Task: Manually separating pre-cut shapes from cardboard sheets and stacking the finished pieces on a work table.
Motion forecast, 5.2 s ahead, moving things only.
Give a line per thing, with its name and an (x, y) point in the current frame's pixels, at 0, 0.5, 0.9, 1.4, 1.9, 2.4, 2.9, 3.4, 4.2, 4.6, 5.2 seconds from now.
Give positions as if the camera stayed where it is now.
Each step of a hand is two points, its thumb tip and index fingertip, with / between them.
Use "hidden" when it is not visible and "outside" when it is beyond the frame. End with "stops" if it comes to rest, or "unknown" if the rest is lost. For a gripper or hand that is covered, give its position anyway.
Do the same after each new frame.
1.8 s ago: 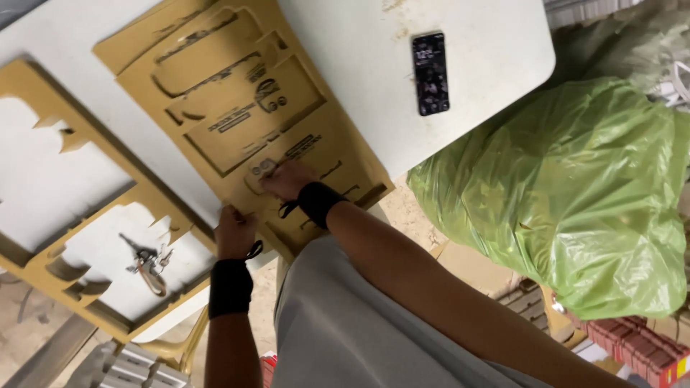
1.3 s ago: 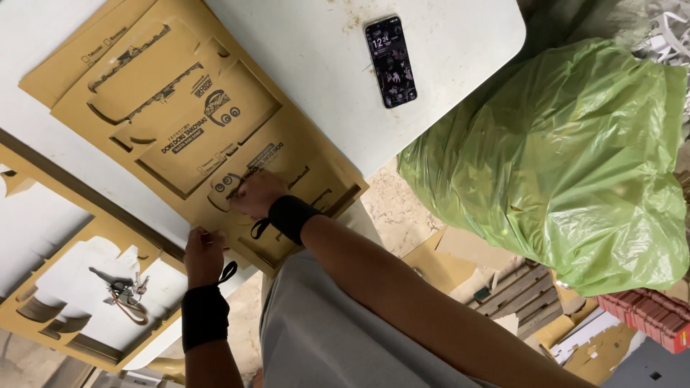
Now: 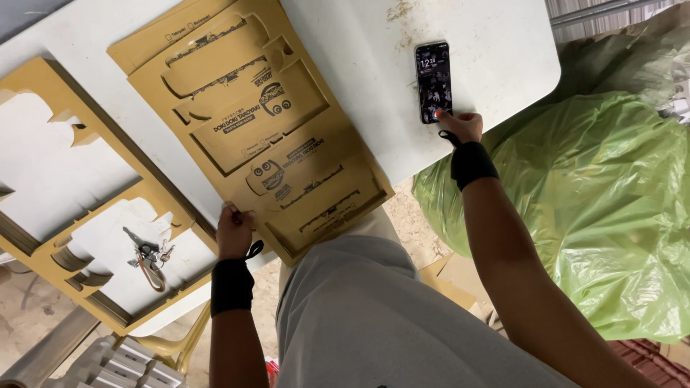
stack of printed die-cut cardboard sheets: (257, 124) (255, 123) (256, 125) (255, 126) (253, 124) (253, 124) (262, 131) (262, 131) (273, 130) (261, 131) (261, 132)
left hand: (251, 213)/(241, 214) (252, 212)/(241, 214) (253, 212)/(243, 213) (254, 213)/(242, 214) (252, 214)/(241, 214) (252, 216)/(243, 218) (250, 212)/(241, 209) (251, 212)/(244, 214) (271, 217)/(254, 214) (250, 209)/(240, 216) (258, 203)/(238, 197)
right hand: (439, 111)/(461, 116) (440, 111)/(456, 118) (438, 113)/(455, 117) (436, 114)/(454, 120) (473, 83)/(463, 79) (464, 80)/(451, 51) (341, 146)/(346, 151) (248, 212)/(268, 217) (292, 209)/(298, 209) (269, 206)/(277, 211) (285, 218)/(294, 219)

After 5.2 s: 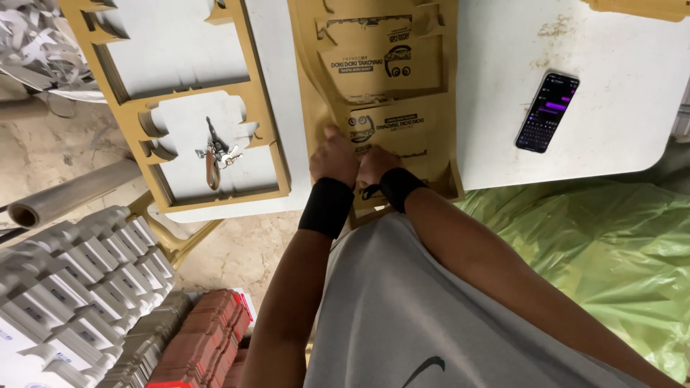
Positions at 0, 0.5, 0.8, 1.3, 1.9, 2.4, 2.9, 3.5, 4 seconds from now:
left hand: (345, 150)/(329, 137) (333, 156)/(318, 151) (334, 154)/(314, 149) (346, 153)/(325, 145) (438, 126)/(376, 100) (438, 123)/(373, 98) (419, 134)/(368, 98) (413, 137)/(369, 96) (437, 116)/(370, 96)
right hand: (357, 175)/(368, 180) (351, 165)/(366, 174) (373, 166)/(379, 176) (454, 117)/(461, 114) (447, 125)/(444, 124) (446, 129)/(451, 131) (420, 124)/(440, 138) (421, 125)/(447, 138) (424, 104)/(437, 111)

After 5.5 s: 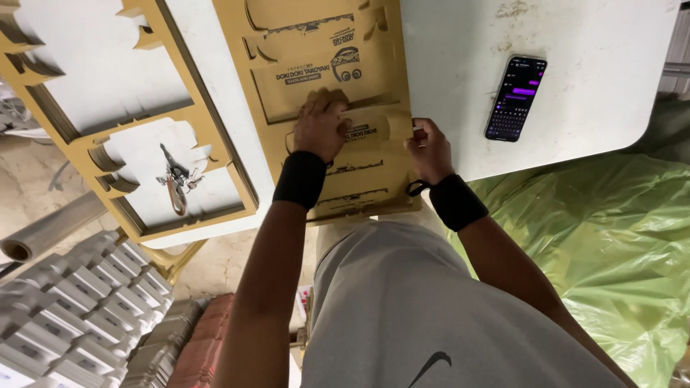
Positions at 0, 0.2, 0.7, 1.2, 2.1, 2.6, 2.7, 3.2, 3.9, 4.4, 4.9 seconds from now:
stack of printed die-cut cardboard sheets: (326, 92) (321, 95) (310, 90) (311, 87) (314, 80) (315, 83) (318, 90) (320, 91) (320, 97) stops
left hand: (354, 118)/(346, 105) (353, 121)/(346, 113) (349, 122)/(340, 115) (345, 117)/(342, 119) (359, 114)/(345, 130) (368, 119)/(350, 123) (370, 123)/(354, 123) (379, 132)/(356, 127) (362, 128)/(353, 124) (372, 128)/(354, 124) (387, 159)/(345, 126)
right hand: (408, 142)/(412, 122) (400, 144)/(407, 124) (364, 126)/(404, 119) (364, 123)/(404, 116) (368, 128)/(403, 117) (391, 130)/(435, 101) (463, 122)/(485, 100) (399, 112)/(408, 107) (372, 124)/(388, 125) (391, 141)/(404, 126) (405, 153)/(406, 139)

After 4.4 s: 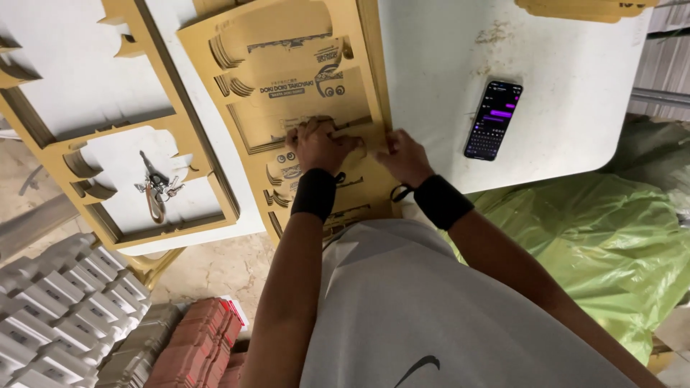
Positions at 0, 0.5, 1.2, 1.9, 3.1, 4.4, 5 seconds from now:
left hand: (353, 140)/(336, 135) (368, 171)/(325, 138) (371, 190)/(340, 138) (372, 190)/(341, 137) (370, 171)/(319, 139) (369, 164)/(313, 142) (374, 162)/(314, 143)
right hand: (372, 154)/(386, 139) (386, 165)/(389, 150) (385, 178)/(390, 173) (379, 170)/(369, 190) (386, 175)/(397, 166) (379, 167)/(384, 167) (381, 165)/(382, 168)

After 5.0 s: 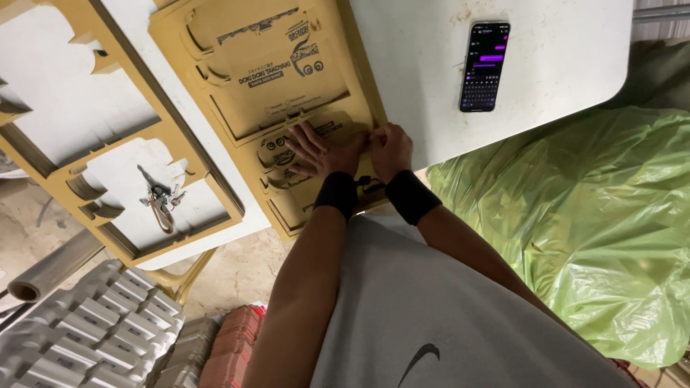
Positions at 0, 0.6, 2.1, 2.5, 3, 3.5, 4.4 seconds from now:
stack of printed die-cut cardboard sheets: (275, 95) (277, 94) (288, 103) (288, 103) (285, 102) (281, 101) (296, 96)
left hand: (366, 131)/(302, 123) (364, 133)/(302, 121) (360, 135)/(302, 123) (359, 136)/(302, 124) (361, 137)/(303, 124) (360, 137)/(301, 124) (378, 128)/(324, 105)
right hand: (375, 134)/(376, 137) (375, 140)/(381, 125) (382, 159)/(389, 162) (375, 142)/(385, 150) (370, 158)/(371, 152) (373, 155)/(386, 141) (171, 188)/(174, 181)

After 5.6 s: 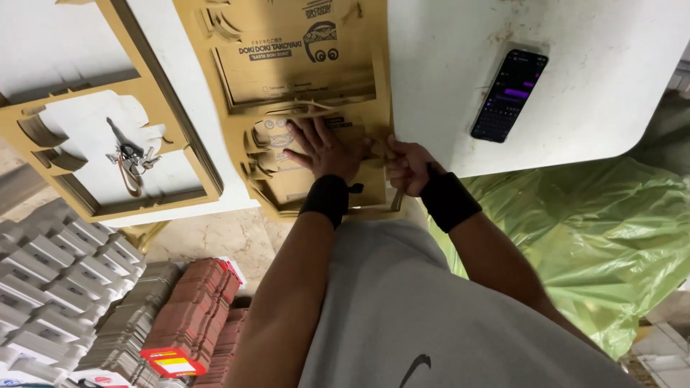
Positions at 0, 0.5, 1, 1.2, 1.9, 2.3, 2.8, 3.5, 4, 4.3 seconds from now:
stack of printed die-cut cardboard sheets: (300, 84) (274, 78) (272, 70) (277, 66) (282, 72) stops
left hand: (367, 141)/(312, 108) (349, 146)/(306, 115) (365, 139)/(308, 108) (369, 138)/(309, 108) (362, 153)/(311, 112) (367, 140)/(311, 110) (342, 155)/(319, 128) (321, 160)/(316, 139) stops
right hand: (390, 133)/(399, 154) (369, 146)/(363, 165) (377, 131)/(375, 152) (400, 133)/(405, 142) (537, 95)/(544, 62) (543, 104)/(563, 72) (514, 130)/(525, 105) (508, 145)/(504, 131) stops

